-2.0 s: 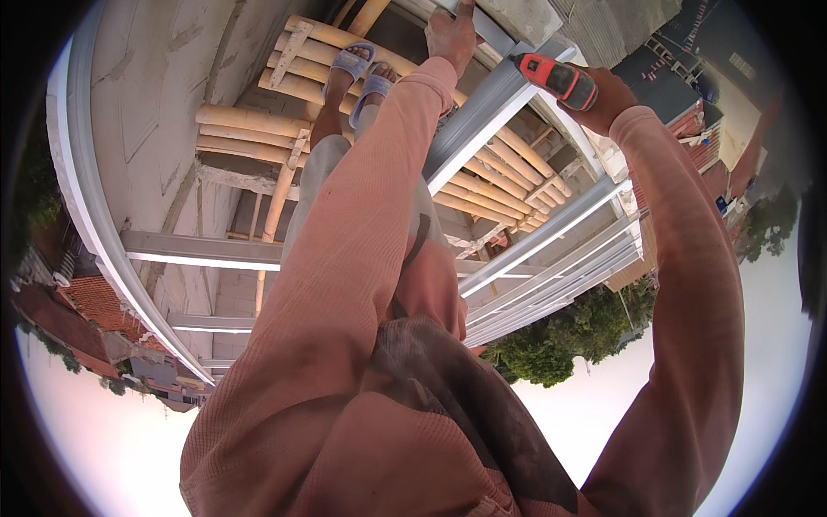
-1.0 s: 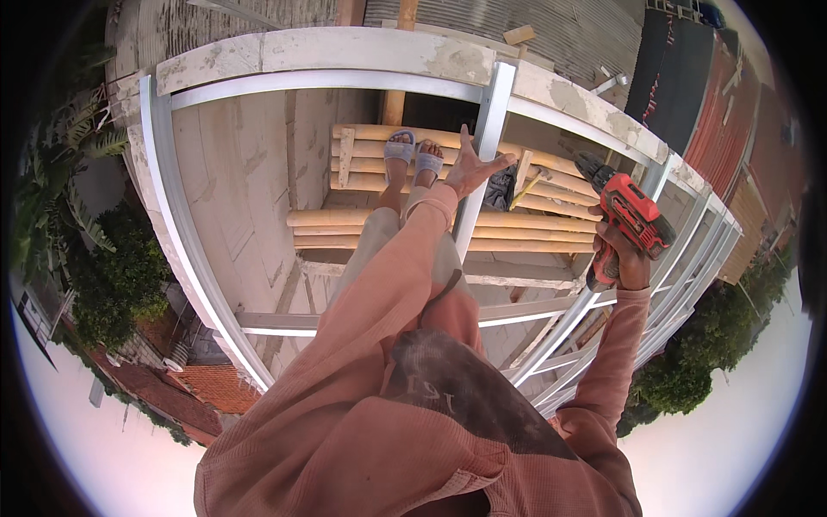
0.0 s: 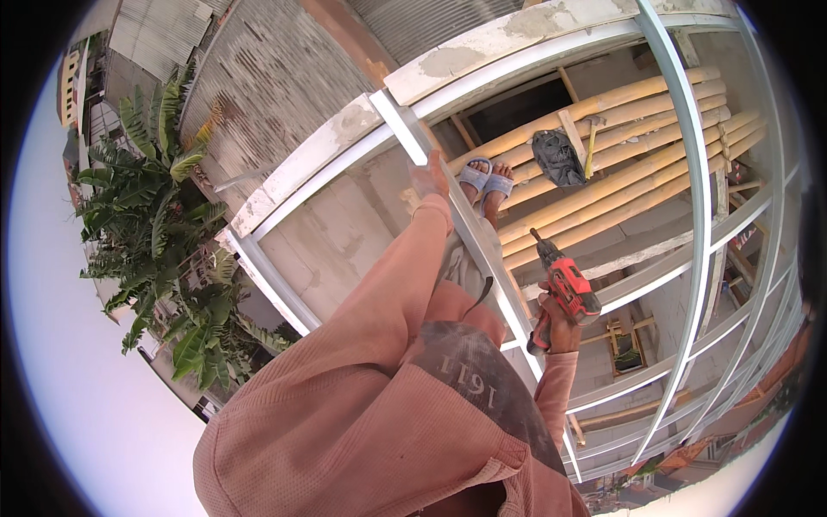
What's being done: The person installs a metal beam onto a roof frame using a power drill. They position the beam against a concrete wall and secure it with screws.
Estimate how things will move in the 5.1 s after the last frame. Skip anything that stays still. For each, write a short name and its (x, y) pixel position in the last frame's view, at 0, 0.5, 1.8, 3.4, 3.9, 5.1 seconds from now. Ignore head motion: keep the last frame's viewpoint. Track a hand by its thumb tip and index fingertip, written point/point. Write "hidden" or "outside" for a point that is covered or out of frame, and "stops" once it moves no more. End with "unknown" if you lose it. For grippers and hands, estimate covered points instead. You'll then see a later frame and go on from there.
red and black cordless drill: (565, 284) (553, 310) (533, 292) (546, 316) (517, 311) (496, 341)
left hand: (437, 149)/(420, 159) (430, 147)/(415, 159) (438, 203)/(458, 195) (426, 212)/(456, 197) (418, 198)/(449, 187) (421, 186)/(455, 172)
right hand: (545, 298)/(547, 285) (533, 315)/(538, 302) (520, 285)/(512, 280) (534, 300)/(533, 296) (500, 307)/(512, 298) (482, 336)/(505, 328)

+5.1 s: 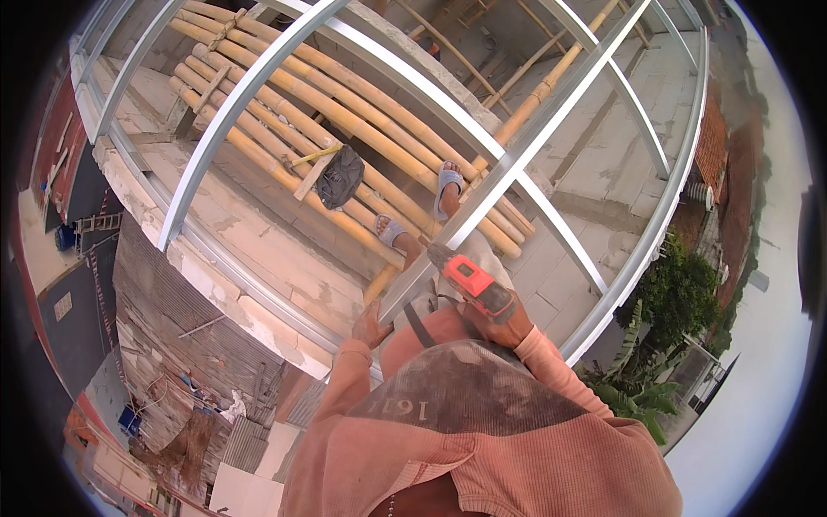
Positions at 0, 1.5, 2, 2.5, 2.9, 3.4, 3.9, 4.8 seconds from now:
red and black cordless drill: (473, 283) (354, 276) (367, 267) (361, 273) (372, 268) (378, 263) (386, 275) (393, 271)
left hand: (392, 325)/(375, 298) (329, 260)/(346, 259) (339, 261)/(357, 260) (338, 266)/(355, 265) (346, 263)/(364, 262) (352, 258)/(373, 261) (362, 260)/(375, 259) (384, 256)/(370, 246)
right hand: (465, 307)/(457, 277) (495, 271)/(489, 268) (469, 263)/(466, 260) (454, 259)/(452, 257) (487, 256)/(486, 255) (498, 257)/(495, 255) (503, 247)/(500, 245) (538, 256)/(534, 250)

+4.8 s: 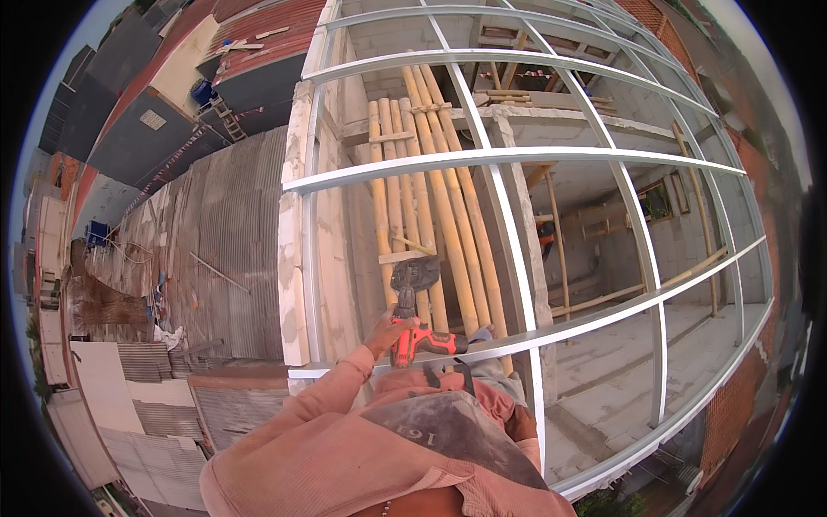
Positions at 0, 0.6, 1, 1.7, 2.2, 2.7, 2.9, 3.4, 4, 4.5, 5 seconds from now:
red and black cordless drill: (411, 336) (457, 351) (452, 352) (449, 347) (495, 344) (518, 391) (515, 407) (518, 384) (518, 365) (518, 358) (520, 356)
left hand: (415, 320)/(410, 311) (468, 366)/(470, 337) (463, 366)/(468, 339) (459, 368)/(467, 336) (513, 352)/(508, 329) (521, 348)/(510, 322) (504, 360)/(502, 326) (498, 352)/(496, 341) (501, 351)/(497, 339) stops
right hand: (508, 408)/(508, 403) (525, 338)/(525, 329) (515, 341)/(513, 335) (500, 338)/(505, 323) (490, 371)/(514, 340) (516, 394)/(539, 383) (509, 409)/(532, 400) (514, 389)/(526, 381) (510, 369)/(523, 365) (512, 361)/(522, 361) (516, 363)/(524, 359)

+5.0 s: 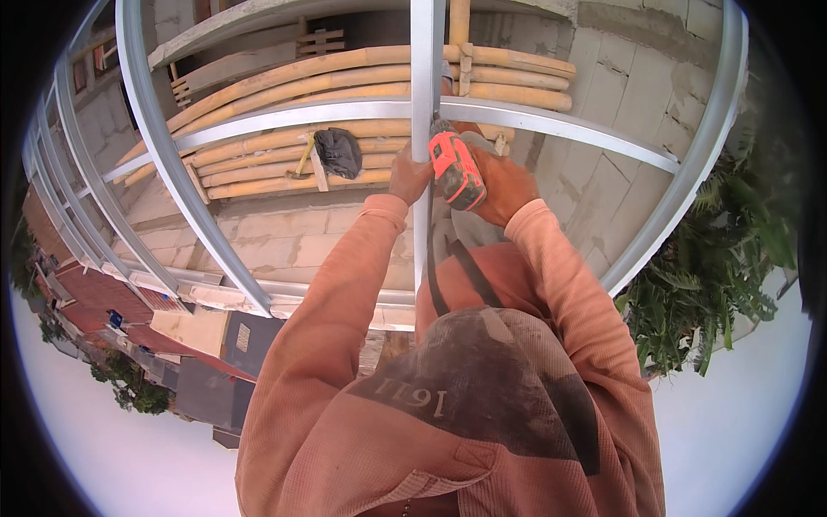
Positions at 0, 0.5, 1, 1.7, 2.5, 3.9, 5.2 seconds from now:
right hand: (459, 189)/(465, 150) (462, 195)/(469, 154) (466, 186)/(475, 149) (468, 188)/(474, 145) (467, 190)/(475, 142) (465, 189)/(473, 145) (478, 179)/(479, 138)

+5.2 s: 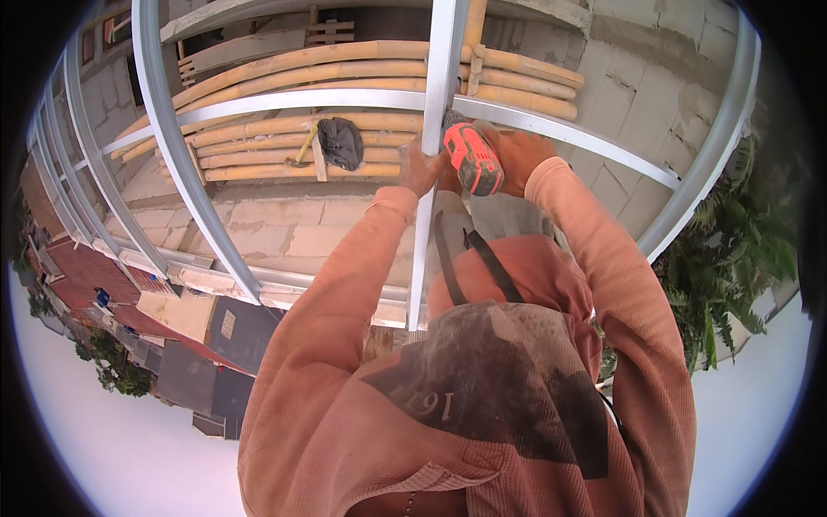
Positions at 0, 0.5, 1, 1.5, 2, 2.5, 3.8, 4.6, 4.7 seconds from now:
red and black cordless drill: (472, 156) (492, 164) (567, 194) (539, 207) (525, 210) (511, 220) (533, 236) (542, 239) (541, 239)
left hand: (451, 151)/(441, 136) (454, 150)/(434, 127) (466, 161)/(417, 134) (449, 175)/(421, 155) (459, 200)/(424, 184) (455, 203)/(426, 183) (437, 256)/(418, 240) (451, 138)/(427, 122) (449, 140)/(428, 125)
right hand: (485, 178)/(488, 137) (516, 160)/(496, 127) (566, 208)/(569, 173) (535, 224)/(538, 189) (526, 232)/(526, 193) (511, 240)/(507, 194) (515, 254)/(515, 228) (532, 253)/(548, 223) (531, 252)/(548, 221)

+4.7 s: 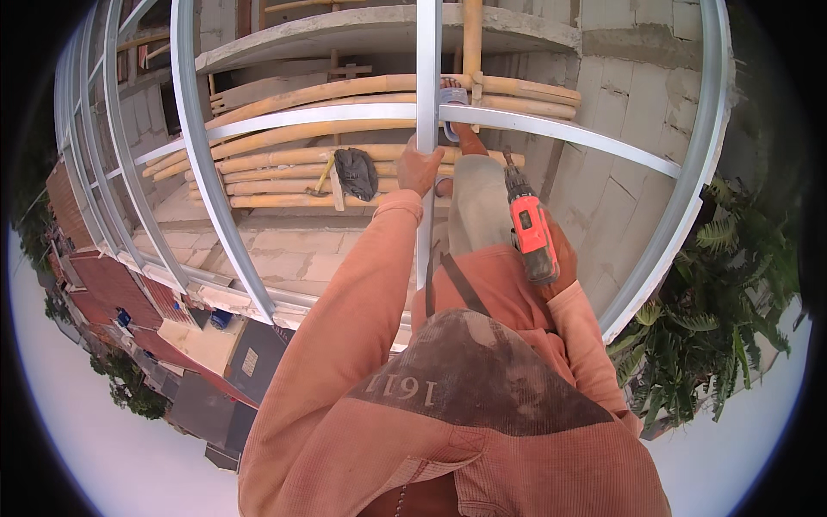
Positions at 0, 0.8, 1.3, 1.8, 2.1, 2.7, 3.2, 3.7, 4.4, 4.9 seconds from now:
red and black cordless drill: (531, 229) (518, 208) (504, 202) (462, 254) (448, 288) (472, 316) outside (487, 379) (290, 228) (306, 196)
left hand: (439, 149)/(422, 140) (444, 154)/(421, 134) (452, 232)/(420, 214) (446, 309)/(423, 298) (447, 296)/(421, 289) (446, 297)/(428, 284) (445, 297)/(429, 283) (439, 296)/(424, 284) (448, 302)/(419, 303) (429, 296)/(459, 303)
right hand: (522, 243)/(535, 210) (515, 220)/(521, 183) (504, 220)/(501, 182) (467, 271)/(450, 230) (458, 302)/(436, 269) (476, 340)/(466, 311) outside (441, 366)/(415, 271) (308, 238)/(301, 232) (320, 205)/(317, 195)

